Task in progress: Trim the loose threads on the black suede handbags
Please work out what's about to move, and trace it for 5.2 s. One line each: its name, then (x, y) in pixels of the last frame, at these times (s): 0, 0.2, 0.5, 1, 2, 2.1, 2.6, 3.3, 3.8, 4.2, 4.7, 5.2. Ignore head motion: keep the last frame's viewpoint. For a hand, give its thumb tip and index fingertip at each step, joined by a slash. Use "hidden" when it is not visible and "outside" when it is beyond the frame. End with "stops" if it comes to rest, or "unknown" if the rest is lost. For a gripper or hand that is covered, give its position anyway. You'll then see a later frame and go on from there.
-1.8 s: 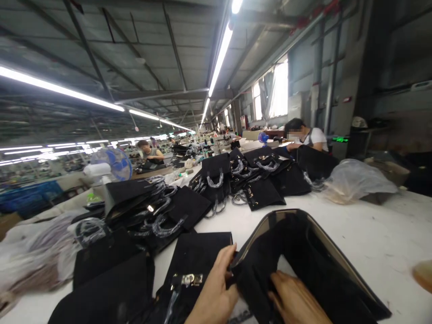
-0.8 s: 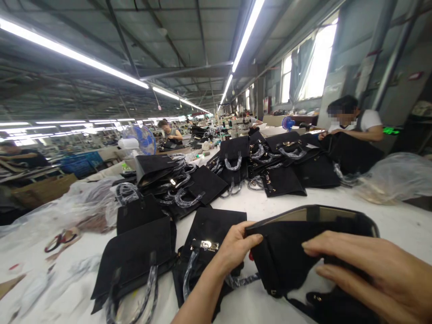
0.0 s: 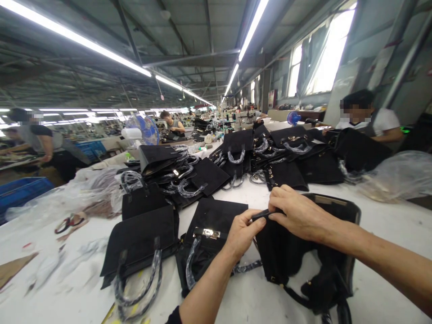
black suede handbag: (307, 252) (309, 253) (310, 251) (312, 249) (311, 244) (315, 246) (319, 244) (319, 245) (315, 246) (314, 247) (314, 242) (323, 236)
left hand: (266, 220)/(268, 215) (269, 221)/(270, 218) (270, 221)/(271, 219) (268, 214)/(270, 220) (278, 214)/(278, 222) (277, 216)/(277, 224) (303, 211)/(293, 217) (311, 204)/(304, 212) (306, 210)/(309, 212) (305, 211)/(309, 211) (301, 198)/(298, 204) (294, 204)/(294, 189)
right hand: (272, 214)/(274, 217) (271, 213)/(278, 218) (273, 212)/(279, 217) (295, 212)/(305, 219) (298, 202)/(306, 210) (304, 202)/(311, 210) (317, 201)/(324, 208) (324, 201)/(325, 208) (323, 200)/(330, 208) (321, 199)/(330, 207) (330, 196)/(335, 197) (368, 241)/(372, 223)

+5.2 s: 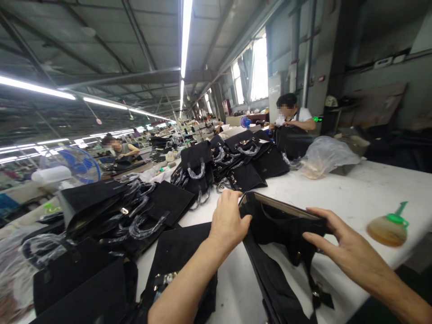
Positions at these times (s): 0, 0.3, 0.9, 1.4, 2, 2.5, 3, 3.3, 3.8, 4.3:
left hand: (248, 214)/(245, 198) (271, 216)/(270, 210) (264, 196)/(261, 199) (263, 194)/(260, 197) (261, 192)/(258, 195) (260, 192)/(257, 196) (260, 192)/(256, 196) stops
right hand: (307, 230)/(308, 210) (309, 220)/(307, 206) (305, 207)/(305, 203) (302, 205)/(303, 206) (297, 201)/(302, 205) (302, 207)/(298, 202) (302, 204)/(299, 202) (291, 199)/(286, 195) (283, 199)/(282, 201) (282, 199)/(284, 203)

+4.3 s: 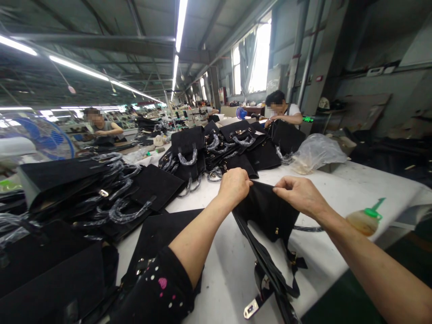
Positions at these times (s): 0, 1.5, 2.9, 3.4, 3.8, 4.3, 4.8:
left hand: (251, 182)/(248, 185) (244, 182)/(242, 181) (247, 185)/(245, 184) (243, 183)/(242, 184) (242, 186)/(240, 185) (247, 183)/(243, 183) (247, 183)/(245, 184)
right hand: (276, 189)/(278, 193) (252, 183)/(252, 185) (262, 179)/(266, 184) (258, 179)/(258, 180) (251, 179)/(250, 180) (256, 182)/(249, 180) (256, 180)/(252, 179)

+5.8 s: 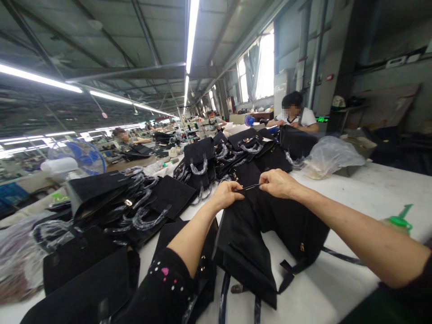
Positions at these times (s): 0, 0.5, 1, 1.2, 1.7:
left hand: (243, 199)/(244, 197) (243, 198)/(244, 195) (241, 199)/(241, 196) (242, 200)/(242, 197) (237, 213)/(241, 203)
right hand: (263, 187)/(262, 189) (254, 186)/(252, 188) (246, 189)/(244, 191) (246, 190)/(245, 192) (254, 184)/(254, 187)

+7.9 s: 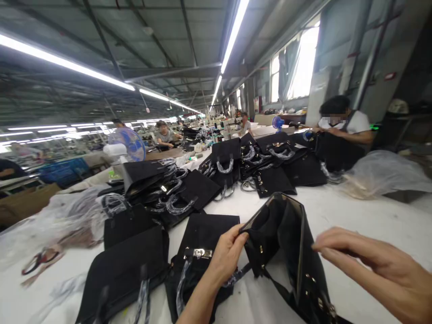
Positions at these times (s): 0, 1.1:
black suede handbag: (283, 248) (285, 259)
right hand: (312, 253)/(304, 246) (256, 217)/(261, 226)

